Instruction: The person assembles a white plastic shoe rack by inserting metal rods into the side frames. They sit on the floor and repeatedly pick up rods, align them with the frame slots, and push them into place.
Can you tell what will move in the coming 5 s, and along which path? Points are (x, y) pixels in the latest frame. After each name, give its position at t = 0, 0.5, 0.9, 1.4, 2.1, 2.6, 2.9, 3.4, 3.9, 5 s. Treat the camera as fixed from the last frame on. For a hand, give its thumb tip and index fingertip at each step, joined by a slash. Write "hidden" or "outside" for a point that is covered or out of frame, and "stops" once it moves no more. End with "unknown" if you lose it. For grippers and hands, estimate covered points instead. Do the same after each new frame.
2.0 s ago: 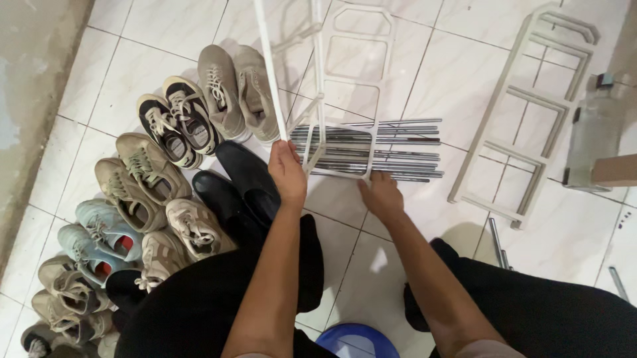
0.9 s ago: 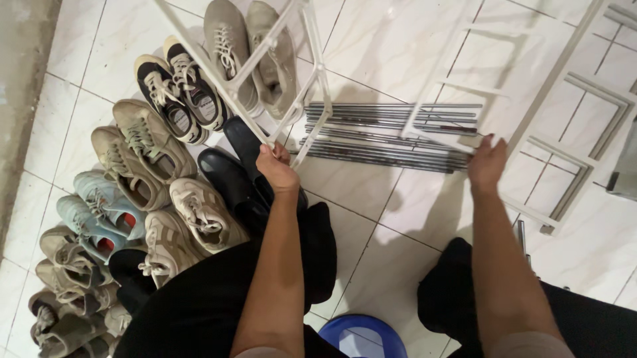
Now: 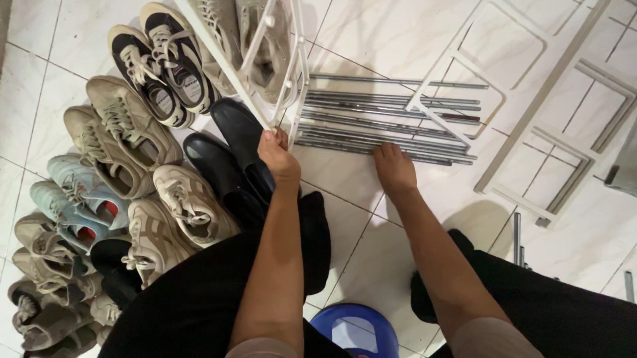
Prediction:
white plastic rack side frame: (254, 45) (238, 27) (331, 36) (535, 63) (464, 72) (436, 76) (452, 80) (435, 72) (406, 74) (479, 89)
metal rod: (378, 153) (395, 175) (523, 89) outside (583, 201) (516, 224) (517, 226) (554, 263) (590, 273) (608, 311)
left hand: (266, 131)/(280, 141) (248, 125)/(270, 136) (272, 109)/(301, 128) (377, 192)/(421, 200) (339, 166)/(378, 188) (348, 169)/(374, 176) (345, 170)/(376, 186) (348, 164)/(377, 178) (342, 159)/(370, 179) (387, 174)/(396, 192)
right hand: (382, 161)/(380, 152) (398, 183)/(400, 173) (482, 148)/(486, 146) (538, 176)/(549, 192) (605, 232)/(604, 199) (507, 232)/(500, 205) (482, 226)/(498, 217) (488, 248)/(477, 224) (497, 252)/(488, 227) (425, 241)/(439, 234)

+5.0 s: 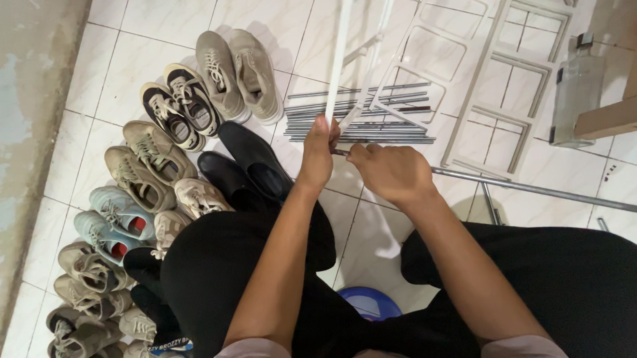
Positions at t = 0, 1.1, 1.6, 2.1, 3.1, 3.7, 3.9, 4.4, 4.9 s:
white plastic rack side frame: (360, 50) (344, 44) (347, 47) (365, 50) (321, 55) (302, 49) (263, 52) (266, 55) (253, 63)
metal rod: (483, 180) (457, 151) (476, 166) (442, 156) (462, 129) (445, 133) (410, 122) (396, 144) (387, 127)
left hand: (318, 117)/(332, 137) (323, 97)/(337, 111) (328, 97)/(346, 114) (331, 93)/(345, 113) (299, 84)/(317, 108) (294, 98)/(306, 120) (269, 101)/(279, 120) (275, 115)/(282, 118) (258, 105)/(266, 108)
right hand: (353, 161)/(366, 160) (353, 141)/(354, 131) (354, 146)/(352, 135) (338, 163)/(347, 111) (351, 133)/(364, 131) (343, 140)/(355, 130) (381, 133)/(406, 130) (374, 149)/(392, 150) (372, 133)/(374, 133)

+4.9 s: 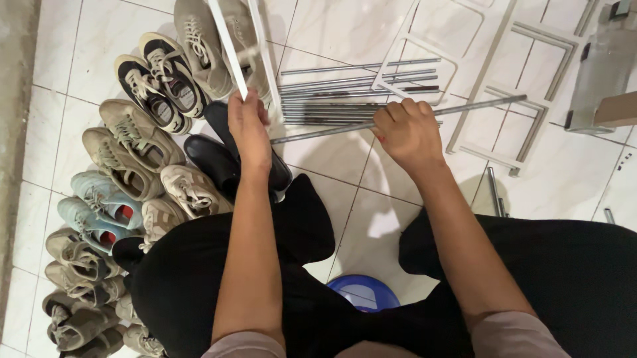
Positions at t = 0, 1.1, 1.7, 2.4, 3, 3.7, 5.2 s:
white plastic rack side frame: (241, 40) (193, 35) (146, 36) (155, 33) (221, 25) (228, 59) (210, 60)
white plastic rack side frame: (440, 30) (440, 30) (451, 10) (534, 23) (505, 41) (432, 62) (424, 50)
metal rod: (398, 119) (331, 99) (337, 93) (361, 126) (326, 167) (310, 175) (313, 155)
left hand: (249, 91)/(259, 94) (236, 109)/(240, 116) (210, 114)/(211, 113) (209, 124)/(207, 116) (240, 133)/(231, 123) (254, 153)/(247, 117) (365, 156)/(332, 163)
right hand: (380, 125)/(384, 126) (398, 106)/(400, 86) (419, 74)/(425, 75) (494, 70)/(506, 82) (480, 130)/(469, 132) (417, 179)/(416, 171) (458, 114)/(444, 127)

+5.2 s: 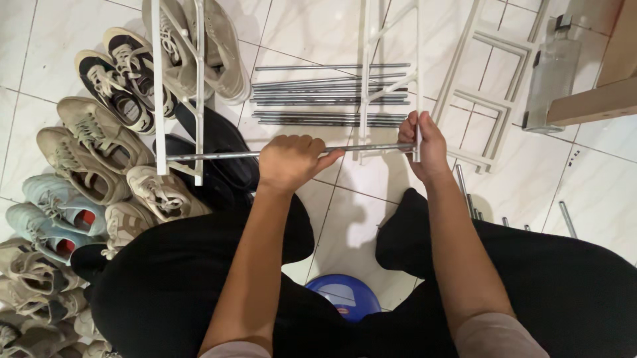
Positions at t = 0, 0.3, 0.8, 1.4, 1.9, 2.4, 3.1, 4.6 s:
white plastic rack side frame: (179, 55) (180, 57) (176, 56) (180, 58) (173, 63) (175, 68) (193, 60) (198, 63)
white plastic rack side frame: (393, 50) (399, 53) (390, 55) (387, 55) (372, 51) (375, 53) (396, 51) (398, 59)
metal rod: (289, 152) (289, 153) (288, 153) (287, 155) (283, 158) (286, 158) (302, 152) (311, 142)
left hand: (340, 152)/(308, 159) (339, 153)/(309, 160) (335, 154)/(304, 159) (334, 155)/(305, 161) (331, 159)/(299, 164) (333, 158)/(303, 163) (355, 155)/(324, 157) (362, 143)/(337, 139)
right hand: (427, 110)/(414, 124) (429, 108)/(415, 122) (416, 110)/(405, 123) (409, 113)/(399, 127) (404, 117)/(391, 130) (406, 115)/(394, 128) (422, 118)/(412, 134) (439, 129)/(430, 124)

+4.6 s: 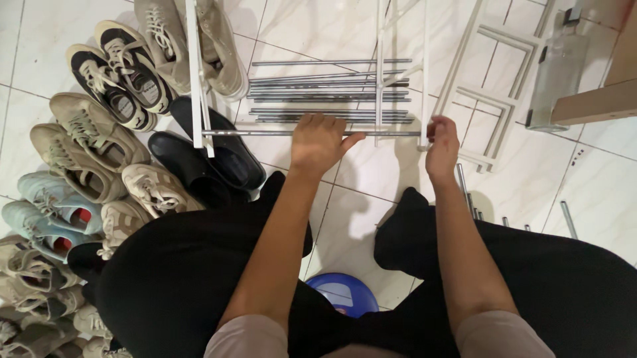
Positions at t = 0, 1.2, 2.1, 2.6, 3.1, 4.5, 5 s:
white plastic rack side frame: (197, 50) (176, 52) (176, 52) (175, 36) (196, 19) (287, 33) (257, 58)
white plastic rack side frame: (403, 48) (371, 30) (371, 30) (371, 30) (371, 30) (558, 157) (521, 106)
metal rod: (313, 133) (304, 130) (304, 130) (304, 130) (304, 130) (358, 191) (366, 188)
metal rod: hidden (337, 131) (288, 153) (297, 147) (394, 108) (373, 182) (358, 186)
left hand: (364, 135)/(338, 131) (297, 159)/(288, 138) (263, 160)/(253, 156) (174, 101)/(157, 97) (214, 82)/(190, 84) (271, 129)/(268, 142) (273, 147)/(274, 147)
right hand: (441, 123)/(432, 118) (344, 140)/(338, 130) (320, 155)/(311, 148) (315, 156)/(313, 148) (373, 114)/(368, 92) (332, 184)/(355, 185) (331, 185)/(350, 190)

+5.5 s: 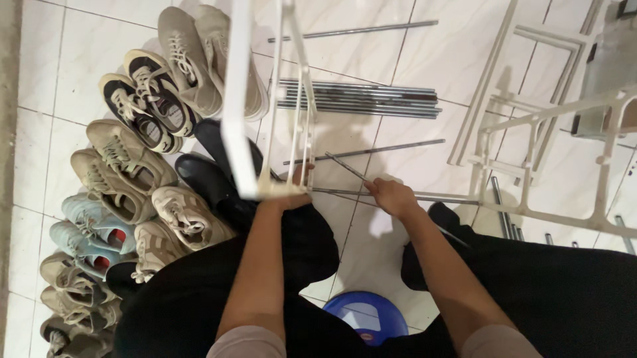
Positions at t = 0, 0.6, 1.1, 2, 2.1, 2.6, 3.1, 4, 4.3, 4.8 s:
white plastic rack side frame: (274, 109) (268, 185) (259, 192) (256, 188) (257, 190) (245, 181) (241, 173) (272, 156) stops
white plastic rack side frame: (567, 159) (567, 159) (567, 159) (567, 159) (567, 159) (567, 159) (567, 159) (567, 159) (567, 159) (615, 167)
metal rod: (396, 199) (397, 187) (405, 187) (409, 144) (405, 139) (402, 151) (394, 149) (411, 160) (411, 160) (408, 151)
left hand: (309, 189)/(309, 169) (317, 165)/(312, 164) (316, 163)/(317, 163) (310, 162)/(316, 163) (308, 161)/(315, 164) (308, 160)/(316, 160) (302, 158)/(308, 156) (374, 216)/(371, 208) (387, 188)/(386, 182) (433, 161)/(442, 148)
right hand: (366, 182)/(376, 193) (368, 180)/(366, 172) (354, 174)/(362, 175) (347, 165)/(347, 155) (345, 160)/(345, 154) (339, 158)/(340, 165) (333, 155)/(339, 157) (432, 199)/(435, 196) (487, 207)/(491, 206) (466, 163)/(476, 155)

